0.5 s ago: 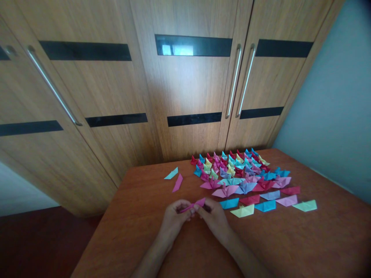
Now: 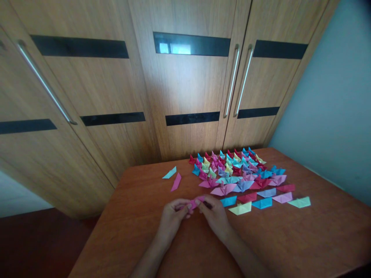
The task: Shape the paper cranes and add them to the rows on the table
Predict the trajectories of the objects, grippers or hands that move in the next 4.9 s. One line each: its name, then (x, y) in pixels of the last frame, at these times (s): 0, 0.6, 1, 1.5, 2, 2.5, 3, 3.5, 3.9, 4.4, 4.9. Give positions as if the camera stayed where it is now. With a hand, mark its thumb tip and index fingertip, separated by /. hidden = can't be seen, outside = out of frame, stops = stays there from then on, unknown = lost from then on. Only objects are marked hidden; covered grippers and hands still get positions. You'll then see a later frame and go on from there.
pink origami boat: (192, 204) (258, 199) (284, 214) (279, 209) (279, 208) (282, 209) stops
light blue origami boat: (170, 173) (170, 173) (170, 173) (170, 173) (170, 173) (170, 173) (171, 173) (163, 177) (192, 197) (191, 201) (245, 204)
left hand: (193, 205)/(193, 203) (190, 203)/(192, 203) (190, 205)/(192, 204) (191, 205)/(193, 205) (191, 206)/(193, 206) (183, 198)/(185, 197) (170, 176)/(166, 174) (162, 180)/(162, 177) (192, 203)/(192, 204) stops
right hand: (198, 200)/(195, 203) (266, 197)/(265, 189) (291, 211)/(296, 208) (286, 206)/(291, 202) (287, 205)/(291, 202) (223, 196)/(219, 190) (191, 203)/(185, 202) (191, 200)/(186, 199) (191, 198)/(191, 201) (195, 197)/(192, 205) (250, 201)/(250, 197)

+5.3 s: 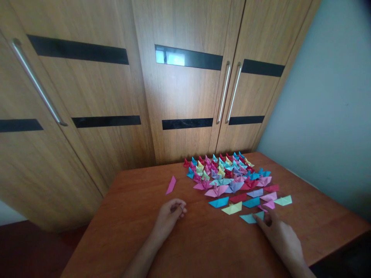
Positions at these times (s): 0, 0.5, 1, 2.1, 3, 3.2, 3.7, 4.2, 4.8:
magenta origami boat: (171, 185) (171, 185) (171, 185) (176, 187) (190, 210) (198, 218) (231, 224) (228, 223) (227, 222)
left hand: (185, 205)/(186, 207) (185, 205)/(186, 207) (185, 206)/(186, 207) (171, 190)/(173, 189) (190, 213)/(189, 218) (196, 220)/(194, 224) (201, 231)/(207, 229) (190, 216)/(193, 216) (191, 216)/(194, 214)
right hand: (257, 216)/(260, 211) (254, 212)/(258, 205) (255, 211)/(259, 204) (191, 218)/(182, 207) (192, 209)/(193, 214) (202, 213)/(199, 220) (237, 221)/(238, 214) (236, 219)/(238, 210) (228, 209)/(228, 201)

